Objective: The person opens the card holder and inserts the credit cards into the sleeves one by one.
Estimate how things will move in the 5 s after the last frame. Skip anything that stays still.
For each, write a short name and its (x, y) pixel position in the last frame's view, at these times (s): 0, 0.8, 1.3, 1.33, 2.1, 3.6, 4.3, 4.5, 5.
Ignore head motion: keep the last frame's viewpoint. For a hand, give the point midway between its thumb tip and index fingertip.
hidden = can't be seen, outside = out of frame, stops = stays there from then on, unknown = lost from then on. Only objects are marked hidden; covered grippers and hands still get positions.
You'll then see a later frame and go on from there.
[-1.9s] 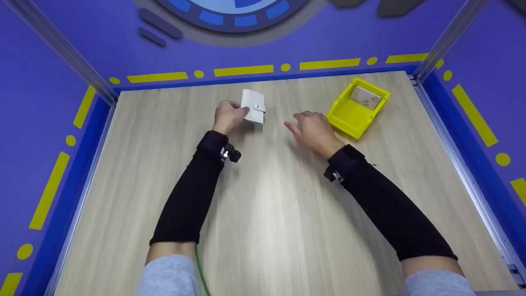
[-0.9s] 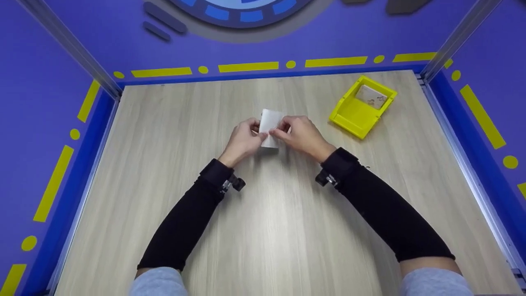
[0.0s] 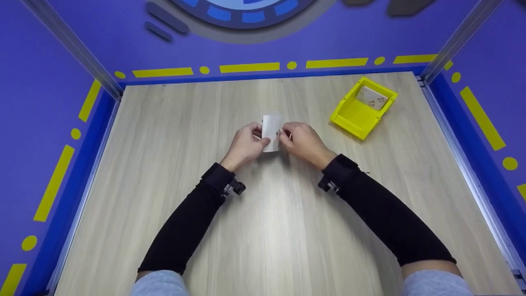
white card holder: (271, 133) (269, 136) (270, 137) (270, 137) (272, 141) (279, 141) (281, 145) (278, 144) (275, 149)
right hand: (286, 138) (287, 133) (285, 136) (285, 136) (284, 139) (295, 137) (296, 135) (295, 134) (296, 142)

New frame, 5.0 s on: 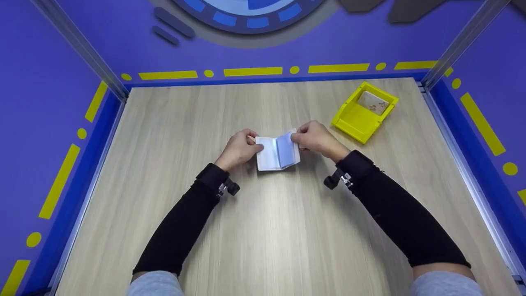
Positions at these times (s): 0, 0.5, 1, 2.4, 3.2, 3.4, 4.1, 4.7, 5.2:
right hand: (298, 145) (302, 150) (304, 153) (298, 148) (296, 144) (295, 146) (279, 144) (269, 150) (275, 146)

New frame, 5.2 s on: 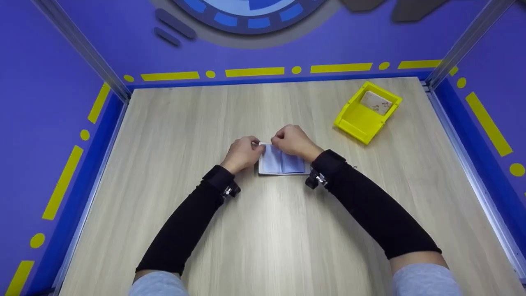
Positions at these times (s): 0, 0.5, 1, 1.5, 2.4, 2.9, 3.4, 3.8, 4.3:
pale pink patterned card: (376, 102) (376, 102) (376, 102) (376, 102) (376, 102) (374, 101) (375, 100) (378, 98) (377, 83)
left hand: (264, 147) (265, 156) stops
right hand: (277, 147) (288, 146) (302, 149) (317, 124) (394, 101) (397, 100) (396, 104) (401, 100) (391, 93)

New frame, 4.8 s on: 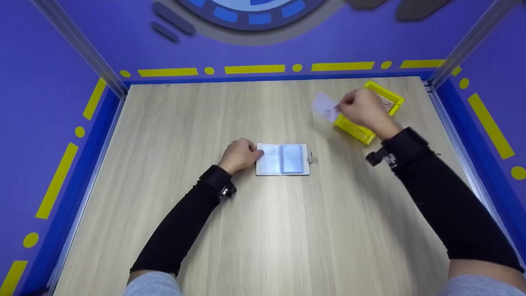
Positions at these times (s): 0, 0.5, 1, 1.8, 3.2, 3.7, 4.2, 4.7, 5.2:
pale pink patterned card: (325, 107) (292, 146) (291, 152) (288, 154) (276, 157) (274, 157) stops
right hand: (339, 112) (306, 149) (306, 156) (305, 161) (293, 168) (286, 169) (286, 167) (284, 166) (296, 147)

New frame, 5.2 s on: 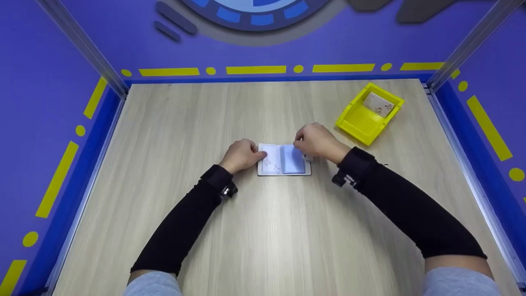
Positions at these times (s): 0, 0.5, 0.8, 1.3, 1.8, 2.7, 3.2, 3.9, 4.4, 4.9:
right hand: (298, 147) (301, 151) (301, 152) (302, 151) (300, 150) (294, 145) (277, 146) (273, 151) (295, 131) (359, 100)

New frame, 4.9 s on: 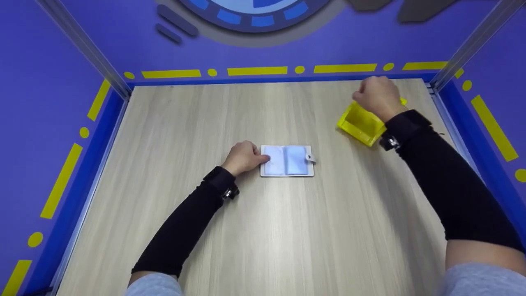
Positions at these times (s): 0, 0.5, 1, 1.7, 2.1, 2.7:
pale pink patterned card: (379, 104) (378, 104) (378, 104) (380, 101) (383, 98) (379, 90)
right hand: (360, 100) (396, 103) (396, 105) (400, 103) (401, 97) (393, 100)

